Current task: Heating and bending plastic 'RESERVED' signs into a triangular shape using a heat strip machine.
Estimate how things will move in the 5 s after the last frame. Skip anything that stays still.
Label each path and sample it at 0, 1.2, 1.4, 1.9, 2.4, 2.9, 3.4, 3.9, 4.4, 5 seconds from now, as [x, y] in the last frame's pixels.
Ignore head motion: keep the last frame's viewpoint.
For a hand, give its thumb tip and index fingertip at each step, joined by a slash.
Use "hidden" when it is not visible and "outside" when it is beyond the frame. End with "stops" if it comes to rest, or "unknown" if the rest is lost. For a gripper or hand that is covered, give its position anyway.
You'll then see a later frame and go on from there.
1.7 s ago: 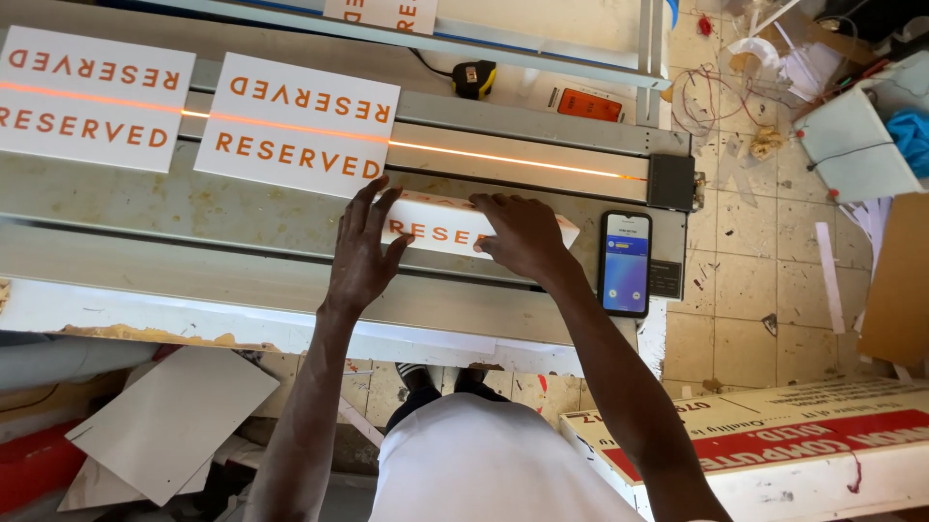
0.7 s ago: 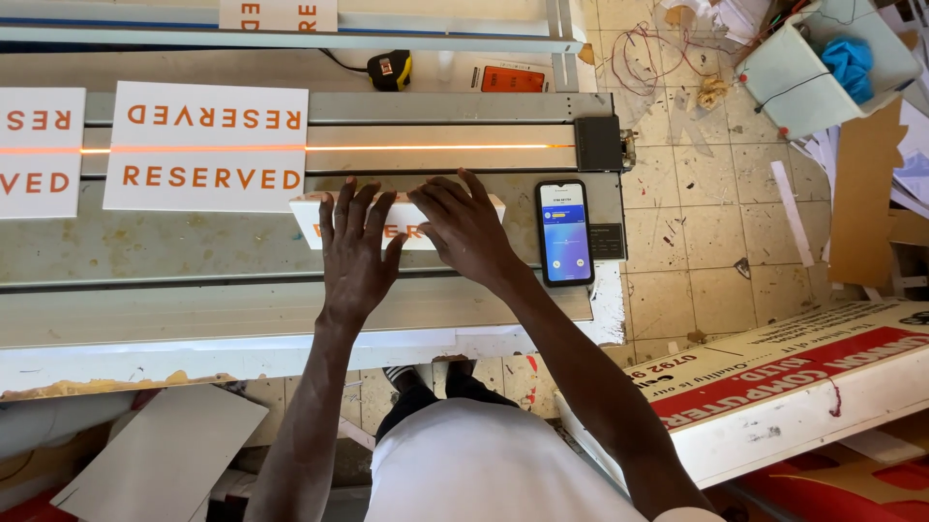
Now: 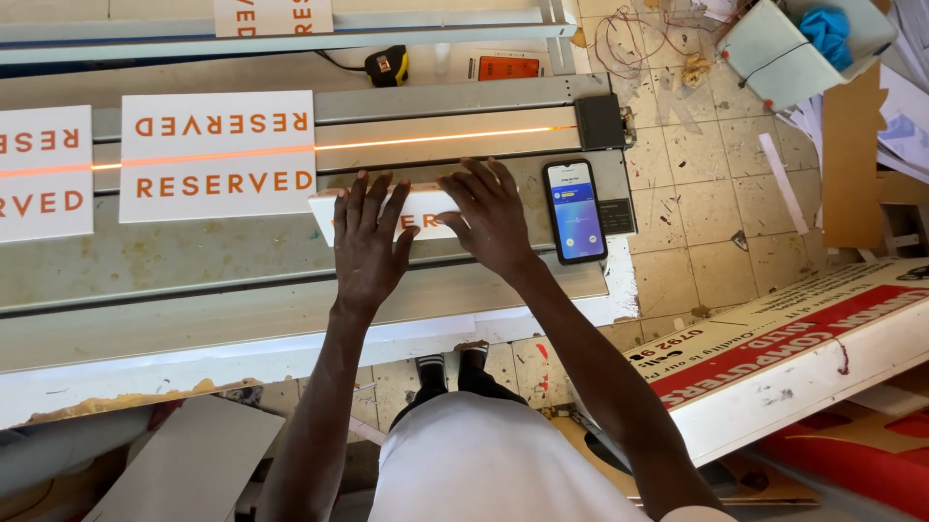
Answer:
folded white RESERVED sign: [409, 213] [419, 210] [417, 211] [415, 212] [415, 212] [427, 215] stops
left hand: [415, 229]/[406, 183] [494, 210]/[473, 181] [492, 212]/[472, 183] [490, 213]/[471, 183] [488, 214]/[472, 182] [322, 209]/[295, 190] [317, 191]/[333, 194] [308, 193]/[336, 197] [304, 196]/[339, 193] [326, 212]/[327, 192]
right hand: [432, 214]/[437, 179] [573, 235]/[582, 228] [601, 202]/[613, 206] [577, 221]/[585, 224] [586, 207]/[594, 210] [500, 219]/[523, 167] [483, 222]/[497, 182] [482, 219]/[498, 180] [484, 220]/[502, 175] [517, 225]/[536, 176]

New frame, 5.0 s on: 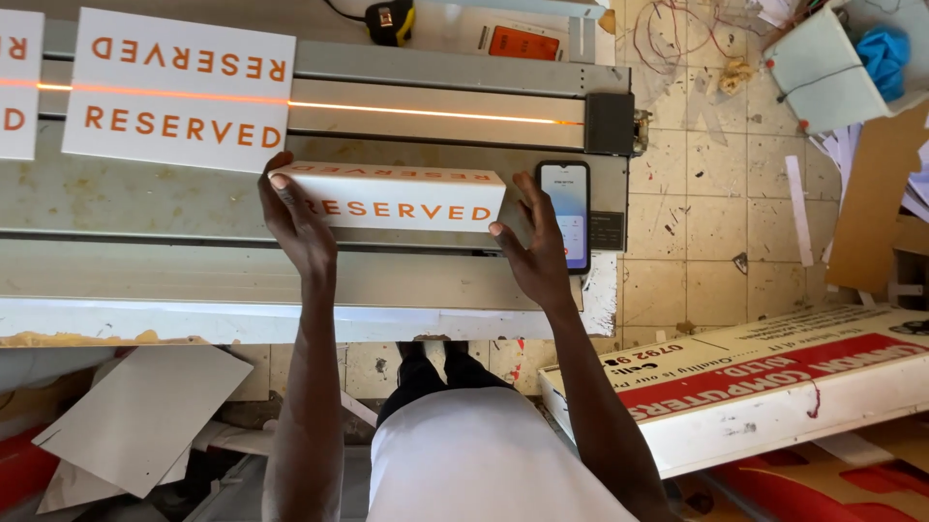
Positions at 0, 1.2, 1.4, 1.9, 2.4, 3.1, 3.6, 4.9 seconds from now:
folded white RESERVED sign: [392, 197] [408, 191] stops
left hand: [273, 179]/[284, 155] [565, 231]/[537, 190] [569, 231]/[538, 187] [560, 244]/[538, 197] [517, 255]/[522, 229] [297, 165]/[281, 143] [302, 166]/[297, 154] [292, 169]/[302, 168]
right hand: [490, 224]/[521, 173] [605, 196]/[603, 168] [606, 195]/[603, 167] [615, 214]/[613, 186] [596, 211]/[591, 192] [514, 205]/[514, 168] [499, 209]/[523, 172] [493, 203]/[518, 165]

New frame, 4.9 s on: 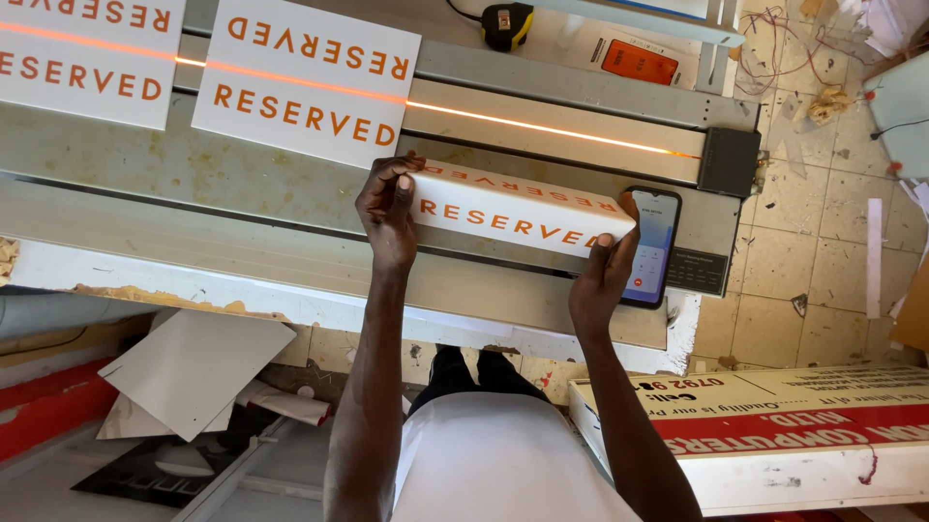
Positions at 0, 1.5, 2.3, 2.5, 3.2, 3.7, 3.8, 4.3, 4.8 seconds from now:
left hand: [407, 173]/[415, 172] [401, 164]/[428, 168] [400, 166]/[431, 169] [399, 166]/[430, 169] [402, 165]/[429, 170] [435, 164]/[431, 168] [431, 165]/[431, 169] [590, 255]/[609, 226] [481, 181]/[481, 185]
right hand: [605, 235]/[635, 198] [619, 224]/[618, 207] [618, 226]/[630, 197] [618, 225]/[628, 195] [615, 223]/[621, 198] [571, 210]/[616, 200] [577, 209]/[614, 203] [616, 220]/[607, 205] [612, 228]/[602, 211]

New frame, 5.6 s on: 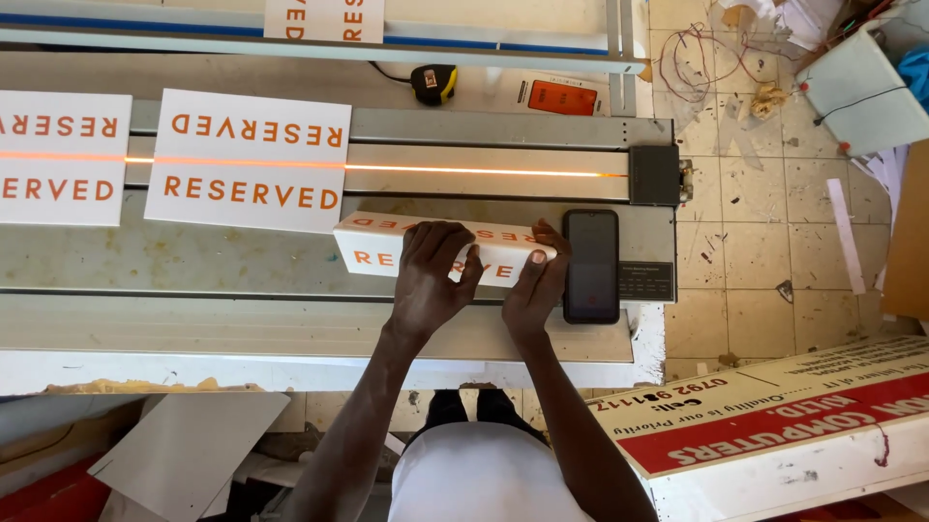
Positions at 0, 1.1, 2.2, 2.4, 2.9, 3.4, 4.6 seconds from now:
left hand: [470, 248]/[476, 239] [322, 220]/[344, 223] [486, 262]/[493, 247] [478, 247]/[487, 239] [384, 233]/[378, 219] [374, 239]/[333, 207] [370, 242]/[339, 210]
right hand: [544, 253]/[537, 235] [546, 258]/[537, 240] [542, 258]/[534, 242] [541, 260]/[534, 243] [543, 257]/[536, 239] [546, 258]/[555, 224] [536, 291]/[560, 273]

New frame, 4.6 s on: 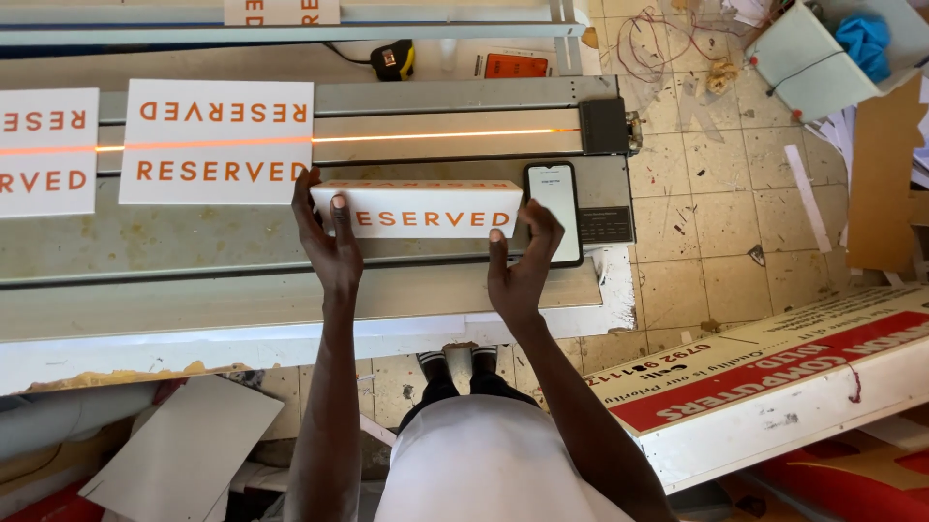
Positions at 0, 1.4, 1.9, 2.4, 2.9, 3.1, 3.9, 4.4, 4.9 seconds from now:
folded white RESERVED sign: [418, 209] [437, 187] stops
folded white RESERVED sign: hidden outside outside outside outside [168, 208] [430, 204] [430, 212] [415, 213]
left hand: [336, 196]/[305, 170] [190, 284]/[202, 264] outside outside outside outside [308, 211]/[294, 182] [310, 237]/[291, 205] [270, 216]/[287, 208]
right hand: [498, 232]/[519, 213] [278, 268]/[259, 264] outside outside outside [212, 167]/[259, 126] [496, 198]/[521, 175] [493, 194]/[506, 196] [482, 190]/[487, 209]

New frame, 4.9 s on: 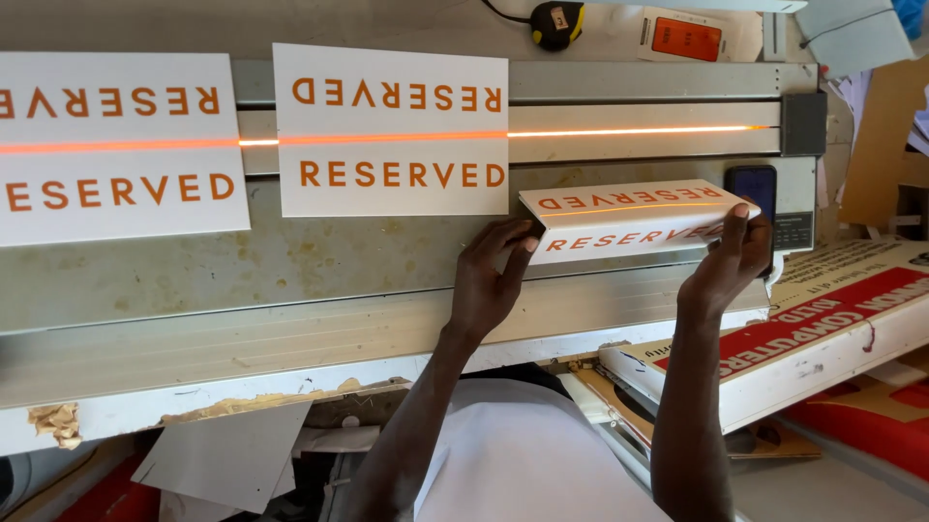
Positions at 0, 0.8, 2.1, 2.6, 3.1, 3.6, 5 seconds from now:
folded white RESERVED sign: [633, 184] [633, 184] [633, 184] [633, 184] [633, 184] [633, 184] [611, 214]
folded white RESERVED sign: [633, 220] [635, 221] [623, 222] [628, 223] [632, 226] [533, 259] [383, 249]
left hand: [529, 242]/[531, 227] [580, 224]/[583, 225] [562, 208]/[556, 236] [545, 218]/[564, 210] [560, 278]/[530, 236] [407, 327]/[371, 279] [573, 200]/[573, 239]
right hand: [743, 208]/[728, 223] [739, 204]/[724, 219] [730, 201]/[704, 202] [746, 199]/[700, 203] [742, 228]/[742, 202] [688, 298]/[695, 256] [734, 187]/[698, 218]

